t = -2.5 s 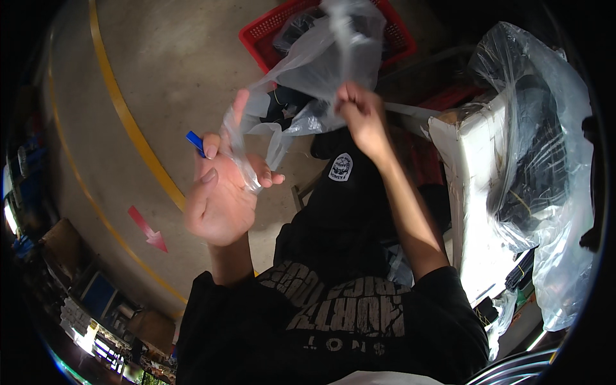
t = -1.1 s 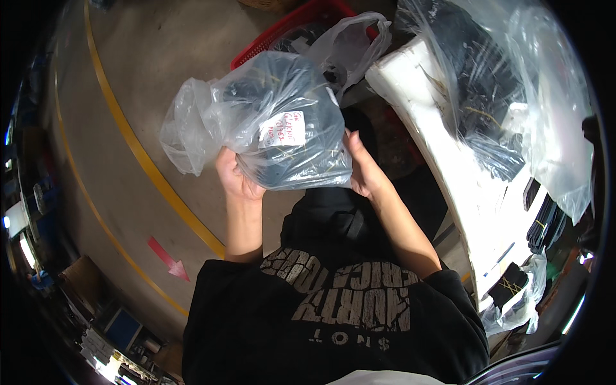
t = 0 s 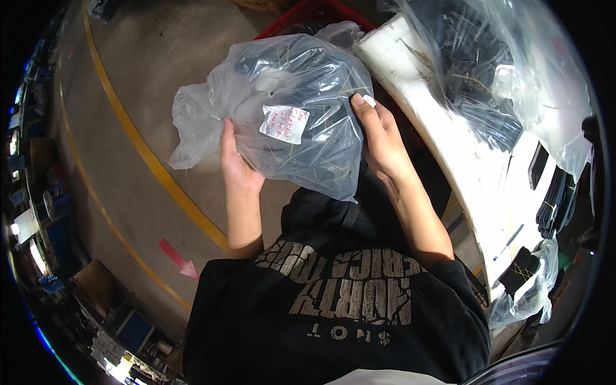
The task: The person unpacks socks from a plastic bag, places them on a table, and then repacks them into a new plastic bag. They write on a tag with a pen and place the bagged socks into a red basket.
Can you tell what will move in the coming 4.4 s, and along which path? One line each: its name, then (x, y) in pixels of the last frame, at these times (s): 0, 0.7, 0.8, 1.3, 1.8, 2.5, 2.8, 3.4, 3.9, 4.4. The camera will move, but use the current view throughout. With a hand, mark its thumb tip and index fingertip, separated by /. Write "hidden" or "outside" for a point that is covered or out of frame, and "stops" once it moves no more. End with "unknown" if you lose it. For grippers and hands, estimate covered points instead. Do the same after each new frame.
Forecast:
clear plastic bag of dark socks with a white label: (284, 116) (299, 129) (296, 141) (282, 145) (296, 141) (300, 132) (301, 128) (302, 131) (305, 137) (305, 140)
left hand: (225, 121)/(247, 106) (246, 140)/(267, 123) (247, 151)/(272, 132) (265, 155)/(281, 137) (293, 154)/(302, 121) (298, 143)/(311, 128) (299, 147)/(309, 130) (294, 147)/(310, 128) (300, 151)/(312, 133) (294, 152)/(306, 130)
right hand: (353, 95)/(336, 97) (364, 146)/(352, 120) (363, 160)/(362, 126) (345, 143)/(345, 134) (346, 136)/(350, 125) (327, 122)/(338, 113) (330, 121)/(339, 103) (324, 120)/(333, 102) (330, 127)/(330, 98) (339, 119)/(328, 109)

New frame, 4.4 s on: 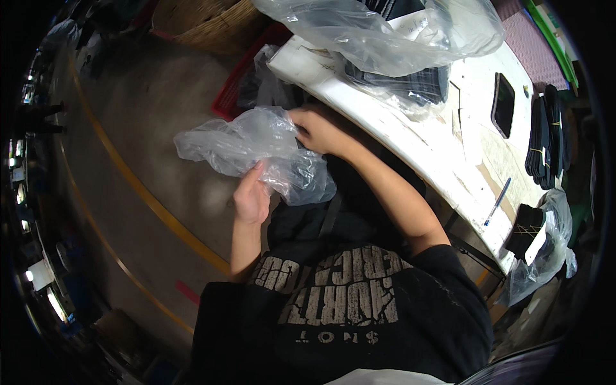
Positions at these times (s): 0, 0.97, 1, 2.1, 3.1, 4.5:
clear plastic bag of dark socks with a white label: (265, 154) (291, 178) (291, 178) (280, 174) (255, 151) (225, 136)
left hand: (253, 163)/(264, 145) (271, 184)/(280, 165) (272, 183)/(280, 164) (278, 192)/(269, 163) unknown
right hand: (292, 130)/(280, 124) (333, 189)/(329, 178) (332, 190)/(328, 176) (303, 199)/(293, 153) (278, 177)/(272, 163) (250, 123)/(241, 112)

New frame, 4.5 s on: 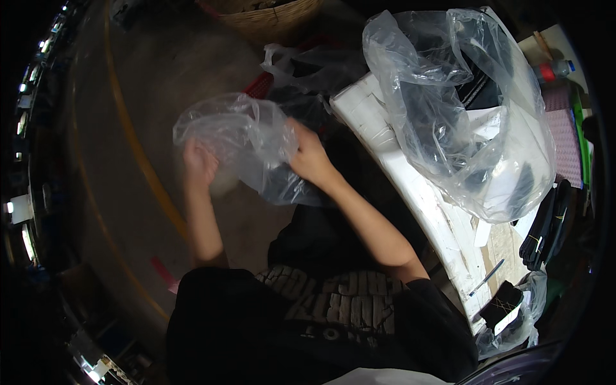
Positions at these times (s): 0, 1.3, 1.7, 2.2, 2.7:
small blue pen-like tool: hidden hidden (409, 215) (492, 168) (516, 151)
left hand: (194, 122)/(218, 116) (257, 103)/(270, 115) (419, 214)/(407, 213) (552, 174)/(543, 176) (523, 161)/(516, 157)
right hand: (284, 142)/(277, 128) outside (502, 298)/(508, 294) (522, 203)/(527, 195) (497, 193)/(527, 196)

